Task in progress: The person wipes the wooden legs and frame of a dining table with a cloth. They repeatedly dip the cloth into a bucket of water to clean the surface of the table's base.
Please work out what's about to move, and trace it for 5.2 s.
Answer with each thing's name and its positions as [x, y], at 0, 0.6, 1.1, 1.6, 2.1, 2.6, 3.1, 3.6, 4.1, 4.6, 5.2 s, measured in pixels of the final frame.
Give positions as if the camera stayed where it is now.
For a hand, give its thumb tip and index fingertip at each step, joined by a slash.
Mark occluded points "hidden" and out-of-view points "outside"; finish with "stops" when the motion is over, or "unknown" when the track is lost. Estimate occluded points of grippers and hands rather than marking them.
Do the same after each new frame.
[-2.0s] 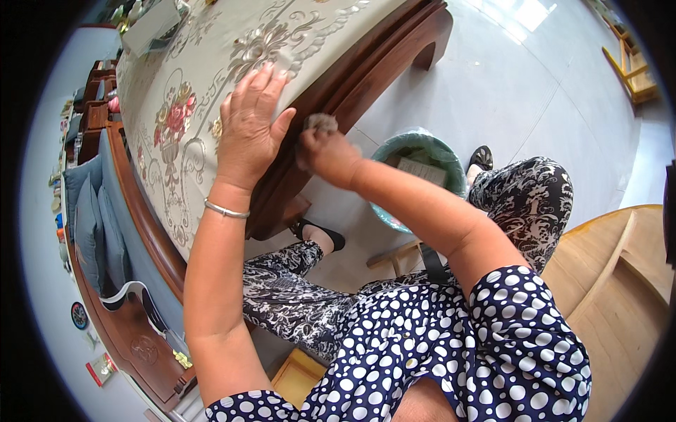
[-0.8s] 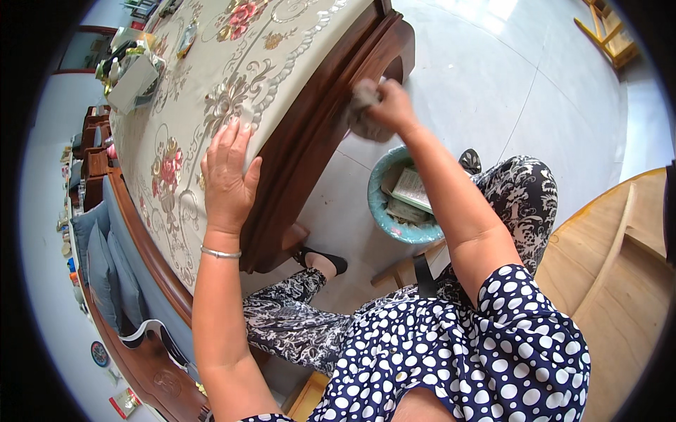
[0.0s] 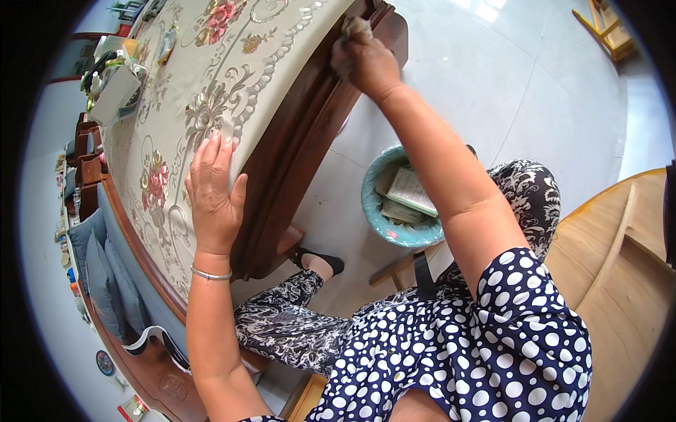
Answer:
gray-brown cleaning cloth: [349, 44] [273, 178] [276, 249] [268, 239] [292, 140] [335, 63] [370, 21] [355, 35] [303, 117] [258, 246] [266, 214]
right hand: [350, 61]/[344, 51] [278, 205]/[271, 197] [248, 272]/[238, 265] [260, 270]/[250, 262] [304, 158]/[292, 158] [341, 75]/[330, 68] [369, 32]/[367, 27] [350, 42]/[349, 32] [310, 142]/[299, 140] [258, 268]/[249, 259] [282, 234]/[270, 229]

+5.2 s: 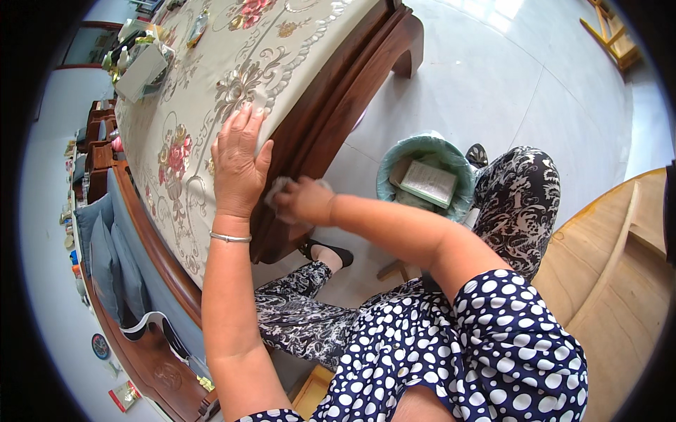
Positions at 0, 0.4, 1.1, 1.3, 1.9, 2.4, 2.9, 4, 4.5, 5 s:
gray-brown cleaning cloth: [280, 197] [328, 105] [388, 35] [374, 52] [282, 206] [280, 236] [335, 103] [330, 143] [290, 222] [304, 216]
right hand: [294, 218]/[283, 213] [336, 125]/[327, 121] [381, 30]/[388, 30] [368, 54]/[368, 48] [288, 229]/[282, 221] [272, 260]/[264, 253] [341, 122]/[333, 116] [322, 139]/[337, 124] [284, 222]/[302, 203] [301, 205]/[310, 197]

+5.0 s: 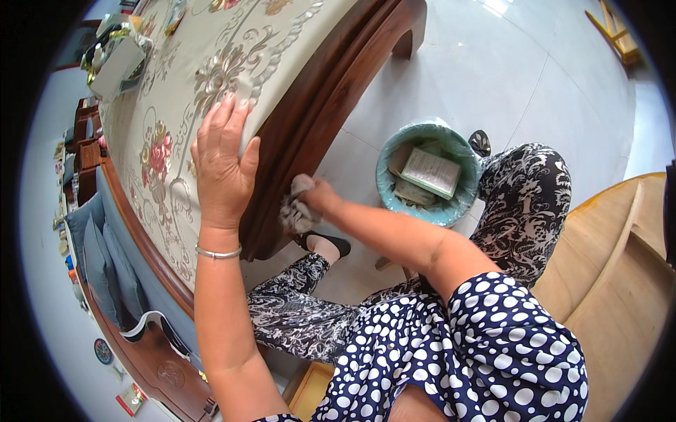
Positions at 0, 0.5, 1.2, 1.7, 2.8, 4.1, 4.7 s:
gray-brown cleaning cloth: [298, 208] [408, 33] [326, 151] [285, 230] [395, 34] [271, 249] [331, 116]
right hand: [295, 196]/[304, 186] [417, 19]/[417, 20] [315, 140]/[337, 130] [273, 221]/[285, 215] [402, 2]/[395, 5] [261, 242]/[274, 219] [330, 96]/[334, 94]

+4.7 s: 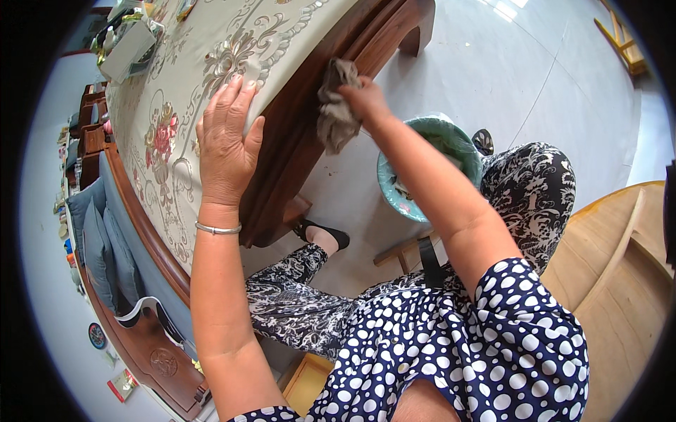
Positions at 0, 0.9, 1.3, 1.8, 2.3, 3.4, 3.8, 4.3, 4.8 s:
gray-brown cleaning cloth: [336, 108] [344, 102] [321, 145] [281, 222] [352, 88] [352, 59] [305, 127] [278, 205] [270, 212]
right hand: [336, 88]/[341, 86] [348, 79]/[352, 75] [320, 134]/[324, 122] [273, 207]/[286, 192] [347, 68]/[353, 67] [351, 55]/[364, 40] [309, 136]/[311, 117] [264, 229]/[258, 225] [264, 235]/[258, 233]

